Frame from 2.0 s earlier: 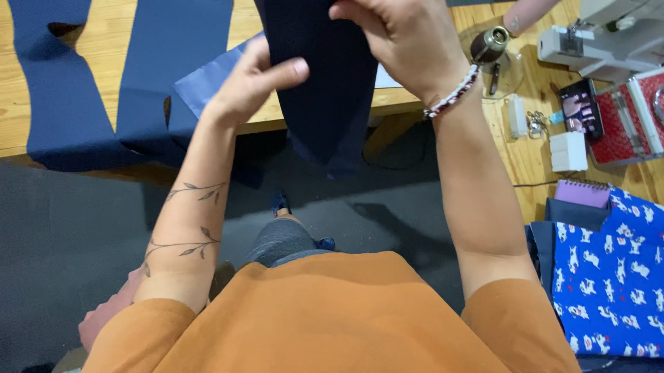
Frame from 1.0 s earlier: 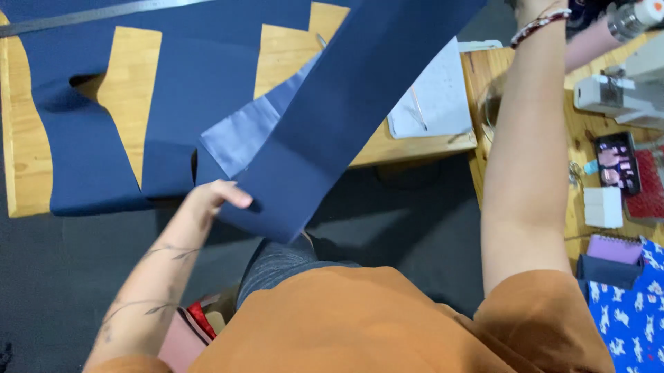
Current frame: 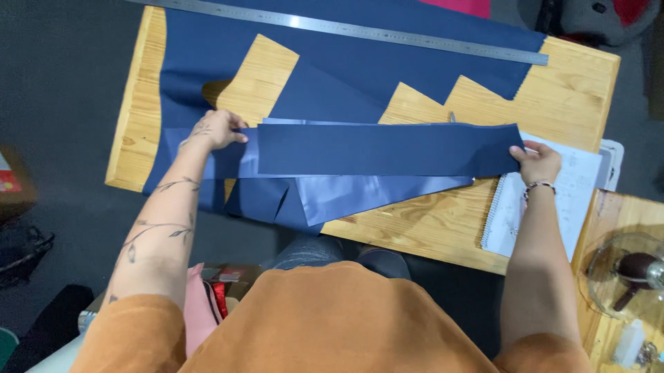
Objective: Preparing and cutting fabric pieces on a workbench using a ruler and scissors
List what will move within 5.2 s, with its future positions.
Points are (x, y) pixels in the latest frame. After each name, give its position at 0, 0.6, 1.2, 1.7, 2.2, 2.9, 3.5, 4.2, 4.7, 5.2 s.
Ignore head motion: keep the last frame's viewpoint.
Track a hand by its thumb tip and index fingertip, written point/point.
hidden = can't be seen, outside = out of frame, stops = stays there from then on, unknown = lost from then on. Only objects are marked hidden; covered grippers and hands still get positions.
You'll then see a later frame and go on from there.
dark navy fabric strip: (389, 149) (407, 138) (492, 116) (562, 146) (452, 128) (414, 152) (383, 170) (384, 174) (381, 175) (386, 168)
long shiny blue fabric strip: (237, 153) (263, 101) stops
folded shiny blue fabric strip: (373, 193) (373, 193) (373, 193) (373, 193) (373, 193) (373, 193) (373, 193) (386, 193) (328, 213) (328, 213)
left hand: (246, 141)/(244, 130) (179, 94)/(168, 52) (445, 137)/(444, 67) (494, 152)/(488, 156) (539, 85)/(532, 87) (386, 185)/(393, 157) (353, 173)/(351, 153) (354, 181)/(352, 164) (349, 161)/(349, 159) (319, 185)/(322, 169)
right hand: (513, 147)/(523, 143) (545, 140)/(550, 137) outside/(650, 95) outside (449, 133)/(444, 118) (443, 147)/(458, 119) (426, 160)/(455, 144) (429, 167)/(443, 180) (427, 174)/(463, 165) (350, 204)/(356, 195)

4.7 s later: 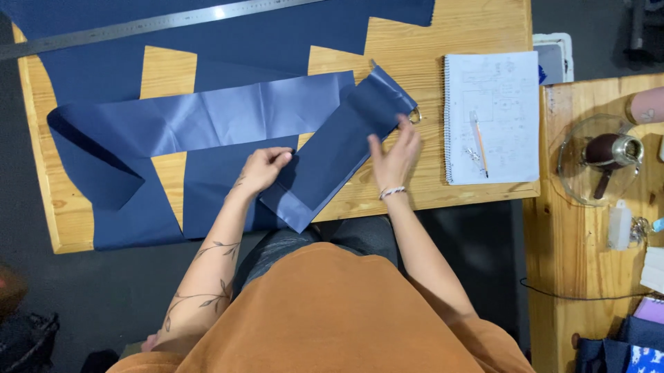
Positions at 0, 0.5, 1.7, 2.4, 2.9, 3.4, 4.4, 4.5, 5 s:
long shiny blue fabric strip: (187, 122) (187, 122) (187, 122) (196, 124) (182, 115) (257, 79) (267, 66) (266, 65) (267, 59)
left hand: (289, 153)/(290, 150) (272, 186)/(271, 169) (271, 182)/(277, 172) (272, 193)/(275, 174) (127, 175)/(59, 170) (80, 95)/(77, 89) (102, 88)/(93, 90) (99, 92)/(89, 91) (94, 105)/(82, 108)
right hand: (370, 138)/(400, 117) (309, 193)/(312, 183) (313, 192)/(310, 178) (330, 101)/(343, 65) (308, 50)/(317, 12) (471, 21)/(480, 18) outside outside outside

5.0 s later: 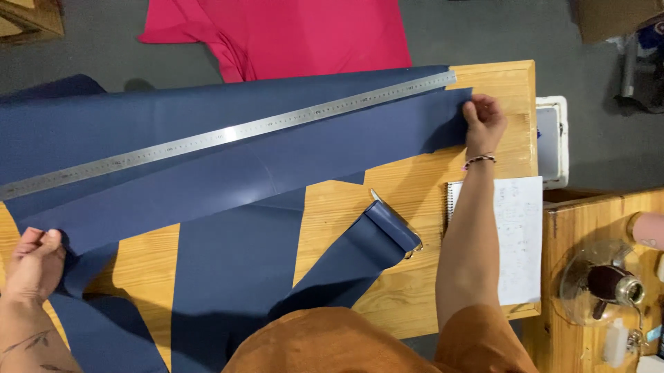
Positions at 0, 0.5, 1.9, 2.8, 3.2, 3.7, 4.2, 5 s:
long shiny blue fabric strip: (254, 171) (260, 162) (281, 149) (257, 153) stops
left hand: (58, 233)/(43, 243) (70, 211)/(59, 212) (59, 201)/(59, 192) (68, 187)/(68, 185) unknown
right hand: (467, 102)/(473, 97) (451, 93)/(457, 84) (459, 93)/(461, 77) (479, 78)/(472, 73) outside/(633, 135) (400, 292)/(414, 272) stops

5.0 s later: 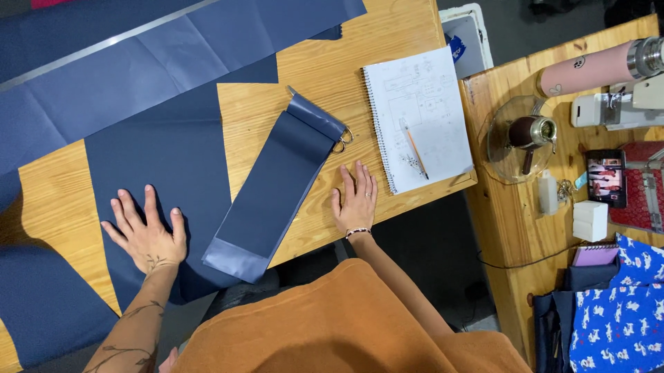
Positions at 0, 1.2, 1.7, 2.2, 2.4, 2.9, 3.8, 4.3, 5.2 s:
dark navy fabric strip: (272, 186) (272, 186) (272, 186) (272, 186) (272, 186) (279, 185) (274, 192) (273, 194) (274, 212)
folded shiny blue fabric strip: (236, 260) (236, 260) (236, 260) (236, 260) (236, 260) (246, 258) (242, 264) (242, 264) (246, 278)
left hand: (173, 210)/(149, 187) (175, 214)/(148, 192) (175, 216)/(148, 194) (175, 216)/(148, 194) (176, 207)/(153, 193) (258, 155)/(258, 147) (265, 170)/(257, 154) (266, 172)/(256, 154) (282, 183)/(277, 174)
right hand: (336, 189)/(343, 166) (334, 191)/(341, 170) (334, 193)/(343, 172) (335, 193)/(344, 173) (335, 190)/(344, 173) (310, 164)/(324, 156) (294, 161)/(304, 156) (292, 160)/(302, 155) (291, 177)/(298, 171)

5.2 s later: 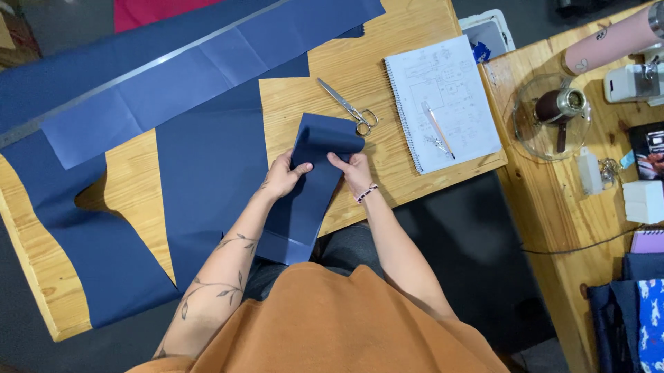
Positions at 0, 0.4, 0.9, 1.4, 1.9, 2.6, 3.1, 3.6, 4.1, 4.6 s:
dark navy fabric strip: (309, 189) (351, 198) (514, 277) outside outside outside outside outside outside outside
folded shiny blue fabric strip: (284, 249) (306, 246) (442, 289) outside outside outside outside outside hidden hidden
blue dog-print fabric: (652, 326) (652, 326) (652, 326) (652, 326) outside (647, 277) outside outside (643, 301) outside
navy fabric panel: (644, 266) (644, 266) (644, 266) (644, 266) (644, 266) (644, 266) (661, 274) outside outside outside
left hand: (315, 161)/(311, 154) (347, 191)/(344, 181) (440, 267)/(431, 265) outside outside outside outside outside outside outside
right hand: (324, 154)/(330, 149) (358, 157)/(383, 141) (566, 276)/(582, 274) outside outside outside outside outside outside outside

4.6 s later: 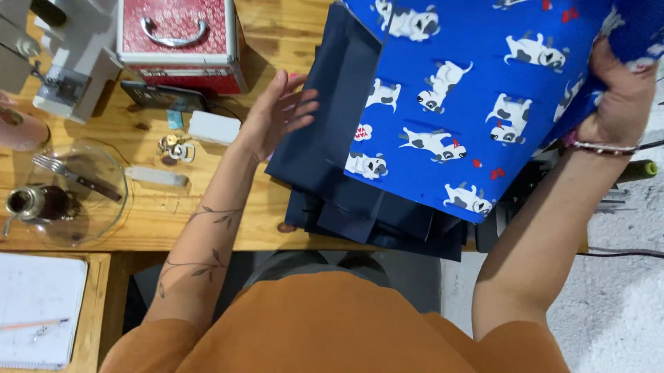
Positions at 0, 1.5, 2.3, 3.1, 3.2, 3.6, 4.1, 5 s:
blue dog-print fabric: (472, 98) (361, 118) (357, 96) (360, 127) (360, 128) (362, 113) (350, 88) (345, 91)
navy fabric panel: (327, 114) (285, 153) stops
left hand: (281, 74)/(309, 79) (334, 201)/(325, 200) (366, 207)/(355, 180) (389, 230)/(381, 213) (410, 235)/(387, 215) (369, 145)/(365, 165) (344, 163)/(343, 156) (287, 199)/(294, 183)
right hand: (592, 40)/(613, 8) (343, 173)/(340, 169) (344, 149)/(345, 147) (419, 143)/(417, 145) (427, 145)/(424, 147) (418, 158)/(419, 157) (343, 143)/(344, 139) (341, 113)/(343, 119)

